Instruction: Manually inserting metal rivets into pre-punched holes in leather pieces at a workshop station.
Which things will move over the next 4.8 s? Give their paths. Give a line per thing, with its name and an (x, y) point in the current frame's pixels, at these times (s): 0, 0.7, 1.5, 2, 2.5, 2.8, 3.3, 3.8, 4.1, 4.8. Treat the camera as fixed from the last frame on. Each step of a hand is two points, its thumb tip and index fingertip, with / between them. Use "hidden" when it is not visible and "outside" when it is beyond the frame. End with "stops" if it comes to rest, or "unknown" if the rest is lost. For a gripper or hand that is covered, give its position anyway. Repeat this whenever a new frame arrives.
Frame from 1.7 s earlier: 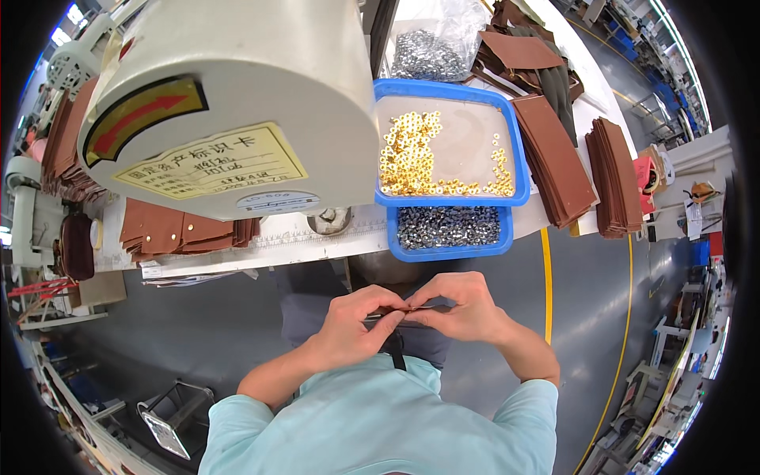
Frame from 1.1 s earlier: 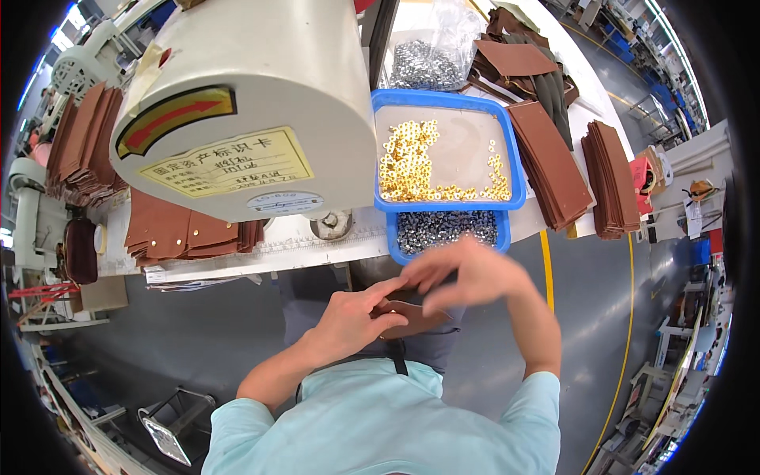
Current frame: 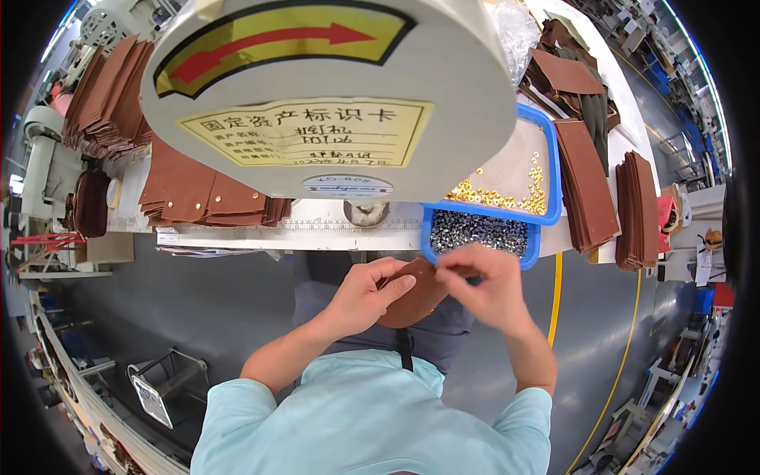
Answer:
brown leather piece: (411, 294) (431, 293) (431, 290) (433, 298) (426, 303) (424, 305) (428, 309) (425, 306) (425, 306) (424, 300)
left hand: (411, 282)/(418, 272) (421, 305)/(431, 283) (408, 308)/(410, 309) (412, 320)/(413, 321) (410, 321)/(416, 319) (411, 318)/(414, 315) (412, 315)/(418, 309) (434, 316)/(429, 290) (433, 320)/(426, 295) (421, 324)/(415, 304)
right hand: (444, 272)/(443, 260) (430, 297)/(438, 289) (475, 237)/(474, 229) (477, 238)/(475, 227) (439, 307)/(434, 290) (437, 309)/(433, 290) (435, 323)/(431, 293) (436, 303)/(435, 289) (436, 299)/(447, 303) (431, 316)/(431, 303)

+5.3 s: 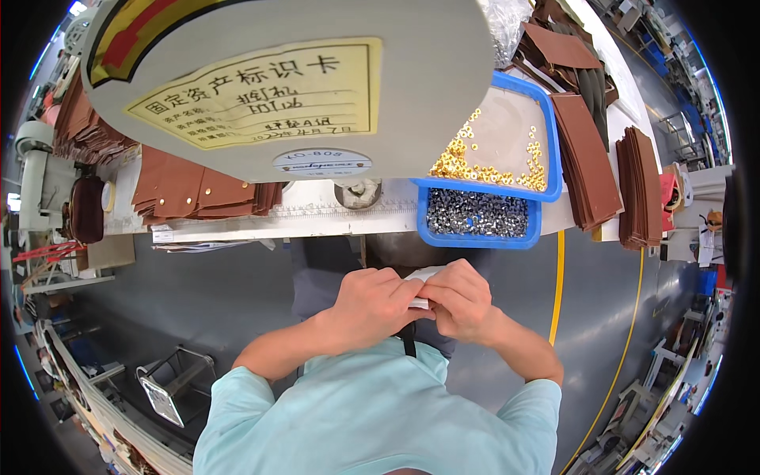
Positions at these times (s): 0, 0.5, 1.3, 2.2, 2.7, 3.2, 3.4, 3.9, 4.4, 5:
brown leather piece: (420, 289) (416, 293) (449, 270) (206, 254) (113, 147) (161, 169) stops
brown leather piece: (587, 154) (587, 154) (587, 154) (587, 154) (587, 154) (587, 154) (587, 154) (591, 157) (524, 239) (410, 282)
left hand: (425, 314)/(415, 291) (410, 304)/(407, 290) (365, 292)/(360, 290) (195, 262)/(211, 220) (109, 122)/(110, 107) (171, 193)/(179, 183) (332, 326)/(359, 333) (455, 468)/(475, 472) (481, 267)/(487, 219) (389, 237)/(394, 226)
right hand: (428, 300)/(423, 289) (420, 310)/(426, 275) (505, 247)/(503, 239) (318, 280)/(308, 265) (377, 285)/(369, 264) (541, 238)/(540, 234) (599, 195)/(618, 179) (596, 185)/(616, 163) (524, 289)/(525, 276) (474, 146)/(474, 141)

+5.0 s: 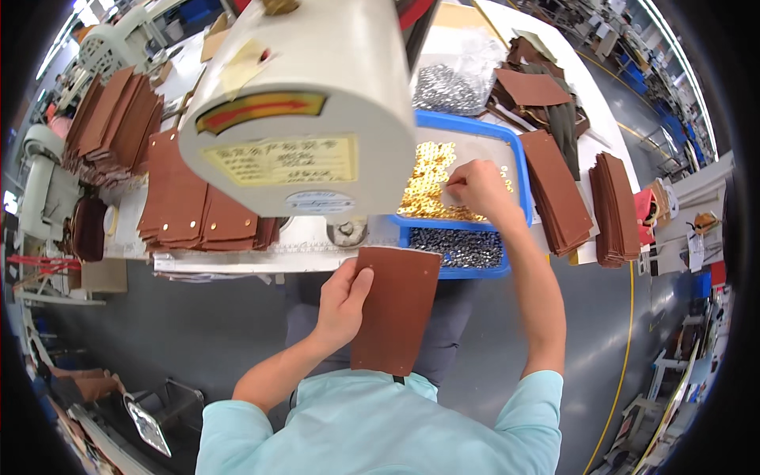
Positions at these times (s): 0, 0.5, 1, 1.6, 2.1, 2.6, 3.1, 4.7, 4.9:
brown leather piece: (393, 309) (385, 311) (407, 300) (410, 308) (390, 314) (375, 302) (370, 300) (391, 314) (389, 304)
left hand: (374, 271)/(379, 262) (389, 275)/(402, 264) (405, 301)/(413, 281) (403, 307)/(405, 296) (397, 330)/(400, 324) (398, 335)/(401, 328) (397, 336)/(401, 332) (387, 310)/(401, 286) (378, 306)/(384, 280)
right hand: (452, 188)/(452, 184) (417, 278)/(417, 273) (418, 286)/(422, 275) (442, 257)/(441, 246) (444, 260)/(442, 257) (415, 332)/(410, 330) (415, 331)/(409, 330) (449, 180)/(449, 173) (456, 185)/(452, 181)

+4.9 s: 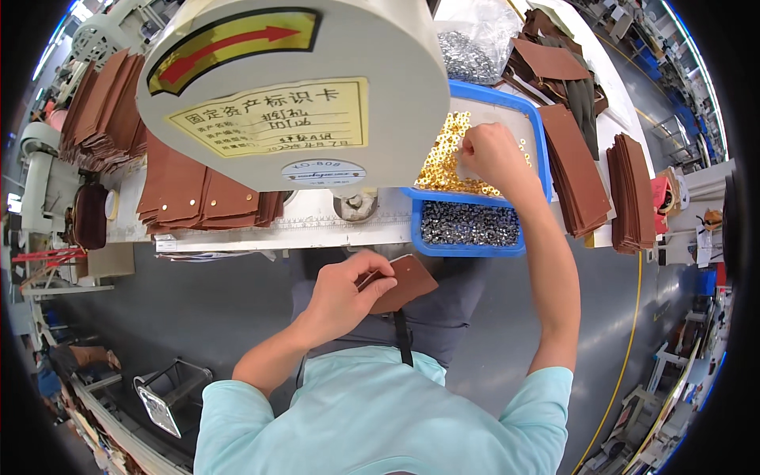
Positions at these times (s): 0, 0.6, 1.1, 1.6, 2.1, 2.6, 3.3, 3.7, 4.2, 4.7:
brown leather piece: (399, 284) (407, 307) (405, 291) (414, 279) (408, 291) (412, 302) (409, 298) (408, 305) (419, 314) (408, 295)
left hand: (387, 285)/(393, 257) (402, 286)/(413, 272) (404, 297)/(409, 280) (399, 308)/(405, 309) (399, 309)/(404, 309) (399, 305)/(406, 303) (416, 317)/(415, 285) (416, 323)/(414, 274) (406, 315)/(413, 267) (351, 288)/(350, 266)
right hand: (468, 157)/(464, 152) (419, 283)/(421, 275) (419, 290)/(416, 282) (445, 230)/(440, 221) (422, 305)/(416, 298) (418, 320)/(415, 299) (417, 302)/(412, 292) (420, 305)/(411, 295) (436, 278)/(433, 255) (473, 139)/(473, 138)

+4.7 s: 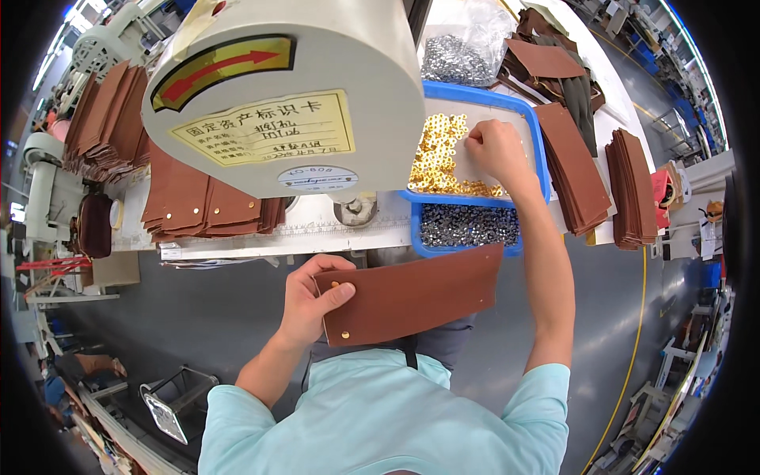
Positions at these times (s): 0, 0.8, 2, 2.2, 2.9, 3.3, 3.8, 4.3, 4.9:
brown leather piece: (410, 297) (408, 289) (428, 302) (426, 297) (421, 294) (426, 296) (421, 300) (412, 300) (423, 307)
left hand: (353, 291)/(351, 269) (346, 297)/(345, 286) (412, 302)/(419, 291) (410, 305)/(413, 296) (407, 310)/(412, 309) (408, 307)/(410, 301) (402, 309)/(405, 302) (406, 313)/(408, 306) (408, 310)/(410, 301)
right hand: (471, 141)/(471, 141) (452, 252)/(450, 244) (455, 176)/(457, 170) (453, 172)/(455, 169) (469, 167)/(469, 164) (490, 166)/(490, 162) (463, 234)/(459, 226) (430, 295)/(422, 294) (419, 316)/(414, 297)

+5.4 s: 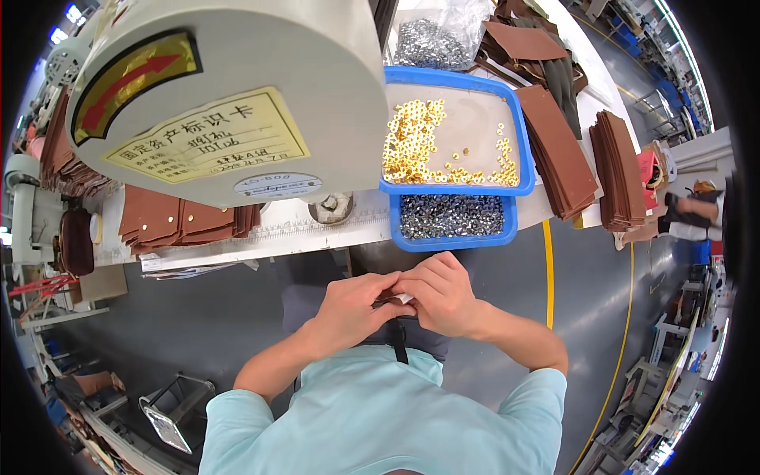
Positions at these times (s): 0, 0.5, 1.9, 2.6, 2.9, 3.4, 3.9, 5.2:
brown leather piece: (400, 298) (397, 291) (385, 283) (396, 284) (401, 283) (400, 276) (401, 280) (396, 306)
left hand: (409, 311)/(405, 276) (405, 308)/(403, 271) (373, 269)/(378, 247) (390, 296)/(399, 273) (386, 300)/(399, 283) (380, 299)/(386, 297) (383, 309)/(383, 309) (385, 308)/(389, 300)
right hand: (408, 296)/(401, 287) (403, 298)/(404, 288) (480, 163)/(482, 157) (399, 286)/(405, 278) (457, 182)/(452, 172) (456, 226)/(450, 215) (452, 220)/(452, 212) (413, 303)/(398, 292)

